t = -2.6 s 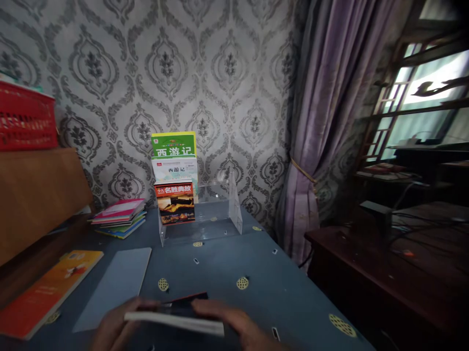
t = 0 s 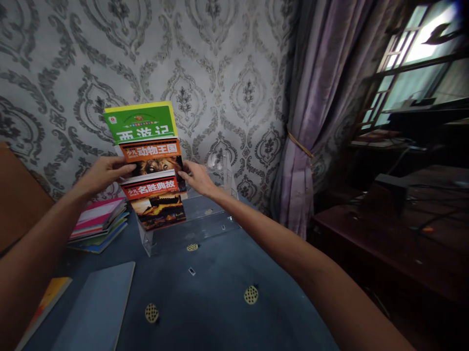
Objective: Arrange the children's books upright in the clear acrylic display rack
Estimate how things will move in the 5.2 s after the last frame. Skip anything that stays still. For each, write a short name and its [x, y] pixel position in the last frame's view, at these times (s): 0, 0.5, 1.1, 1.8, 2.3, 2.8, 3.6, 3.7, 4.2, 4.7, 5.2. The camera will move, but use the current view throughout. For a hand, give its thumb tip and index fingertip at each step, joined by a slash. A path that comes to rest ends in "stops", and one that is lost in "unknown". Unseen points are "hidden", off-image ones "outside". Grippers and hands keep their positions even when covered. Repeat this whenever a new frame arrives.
left hand: [139, 168]/[137, 170] [128, 170]/[124, 176] [125, 169]/[125, 170] [130, 172]/[127, 181] [131, 175]/[134, 178] [121, 180]/[131, 172] [122, 180]/[127, 173] [122, 180]/[128, 173] [99, 185]/[119, 185] [121, 216]/[135, 210] [114, 280]/[120, 264]
right hand: [179, 173]/[179, 173] [181, 177]/[178, 174] [181, 181]/[176, 182] [181, 178]/[179, 175] [181, 178]/[179, 175] [180, 177]/[178, 175] [179, 179]/[178, 179] [179, 179]/[178, 179] [182, 180]/[187, 173] [181, 224]/[183, 218] [179, 265]/[172, 264]

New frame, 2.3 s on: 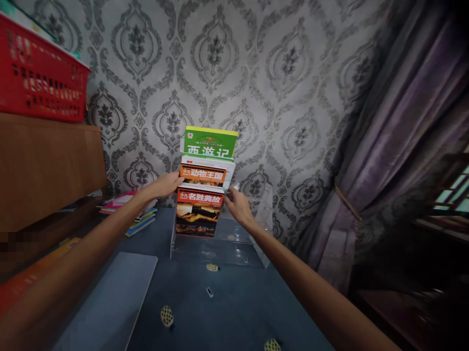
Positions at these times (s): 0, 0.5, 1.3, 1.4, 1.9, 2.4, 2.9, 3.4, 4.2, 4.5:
plain grey-blue notebook: [114, 300] [114, 300] [114, 300] [114, 300] [114, 300] [114, 300] [114, 300] [113, 302] [109, 301] [132, 287]
left hand: [186, 179]/[185, 182] [176, 181]/[183, 176] [182, 183]/[181, 176] [182, 183]/[182, 177] [158, 179]/[169, 184] [166, 211]/[175, 210] [136, 267]/[142, 253] [127, 269]/[127, 254] [119, 265]/[123, 259] [125, 260]/[132, 261]
right hand: [222, 196]/[220, 192] [223, 195]/[219, 191] [222, 196]/[219, 195] [222, 196]/[219, 195] [226, 198]/[229, 193] [215, 239]/[214, 234] [199, 279]/[191, 274] [183, 294]/[175, 289] outside/[124, 297] [149, 298]/[140, 286]

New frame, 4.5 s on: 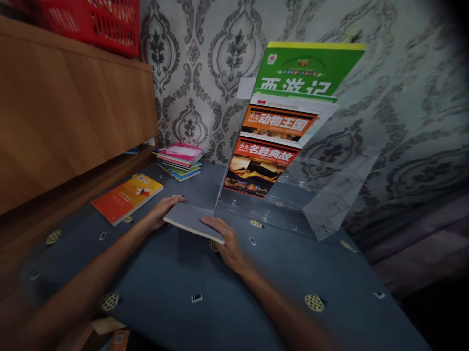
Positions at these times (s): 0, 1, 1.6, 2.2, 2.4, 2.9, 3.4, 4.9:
plain grey-blue notebook: [194, 219] [204, 208] [201, 217] [194, 223] [198, 223] [198, 225] [209, 229] [267, 174]
left hand: [183, 199]/[187, 202] [187, 190]/[182, 211] [193, 202]/[188, 200] [188, 206]/[190, 198] [189, 206]/[191, 199] [184, 212]/[187, 199] [198, 217]/[196, 206] [238, 178]/[233, 178]
right hand: [206, 231]/[198, 221] [212, 225]/[215, 234] [214, 221]/[209, 227] [202, 225]/[209, 205] [209, 230]/[208, 217] [226, 232]/[214, 226] [233, 232]/[232, 214] [282, 188]/[275, 188]

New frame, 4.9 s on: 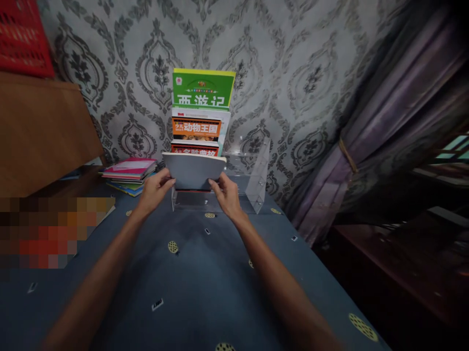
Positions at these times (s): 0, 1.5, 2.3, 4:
plain grey-blue notebook: [193, 172] [194, 185] [193, 184] [192, 195]
orange and yellow story book: [62, 232] [62, 232] [62, 232] [72, 229]
left hand: [176, 180]/[175, 180] [177, 188]/[180, 188] [176, 191]/[173, 190] [78, 212]/[63, 222]
right hand: [209, 180]/[208, 181] [212, 188]/[209, 188] [211, 191]/[208, 192] [205, 202]/[214, 192]

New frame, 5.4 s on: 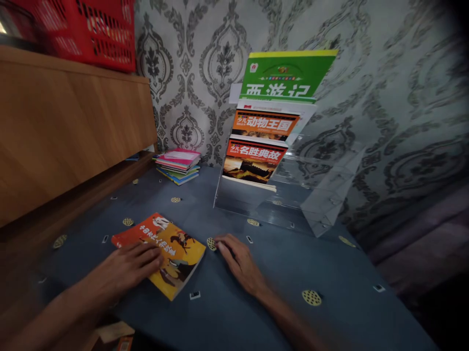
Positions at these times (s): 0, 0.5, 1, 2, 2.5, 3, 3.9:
orange and yellow story book: [160, 253] [192, 257] [197, 253] [195, 249] [194, 262] [193, 258] [190, 256]
left hand: [146, 265]/[166, 261] [165, 256]/[187, 252] [172, 254]/[181, 248] [189, 234]/[193, 219] [224, 251]/[219, 225] [222, 337]/[233, 281] [186, 240]/[186, 221]
right hand: [219, 242]/[211, 244] [222, 243]/[215, 238] [151, 242]/[158, 225] [201, 247]/[209, 226] [220, 222]/[222, 217] [211, 233]/[214, 218] [198, 265]/[201, 237]

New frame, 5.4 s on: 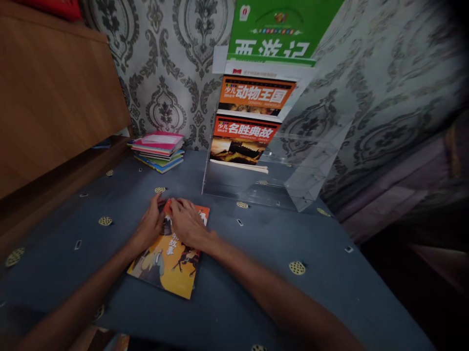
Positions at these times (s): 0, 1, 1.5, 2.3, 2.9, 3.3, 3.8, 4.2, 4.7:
orange and yellow story book: [171, 246] [170, 243] [172, 244] [172, 243] [173, 243] [169, 244] [174, 236] [198, 229] [186, 253]
left hand: [164, 209]/[163, 193] [164, 211]/[166, 200] [164, 212]/[167, 202] [159, 212]/[165, 202] [160, 211]/[168, 204] [170, 220]/[162, 217] [185, 212]/[178, 210] [176, 247]/[192, 243] [157, 266]/[185, 258]
right hand: [171, 215]/[165, 203] [198, 229]/[199, 214] [200, 259]/[192, 247] [148, 339]/[139, 313] [138, 286]/[133, 258] [184, 232]/[186, 213] [191, 225]/[197, 205] [244, 194]/[216, 192] [211, 234]/[203, 234]

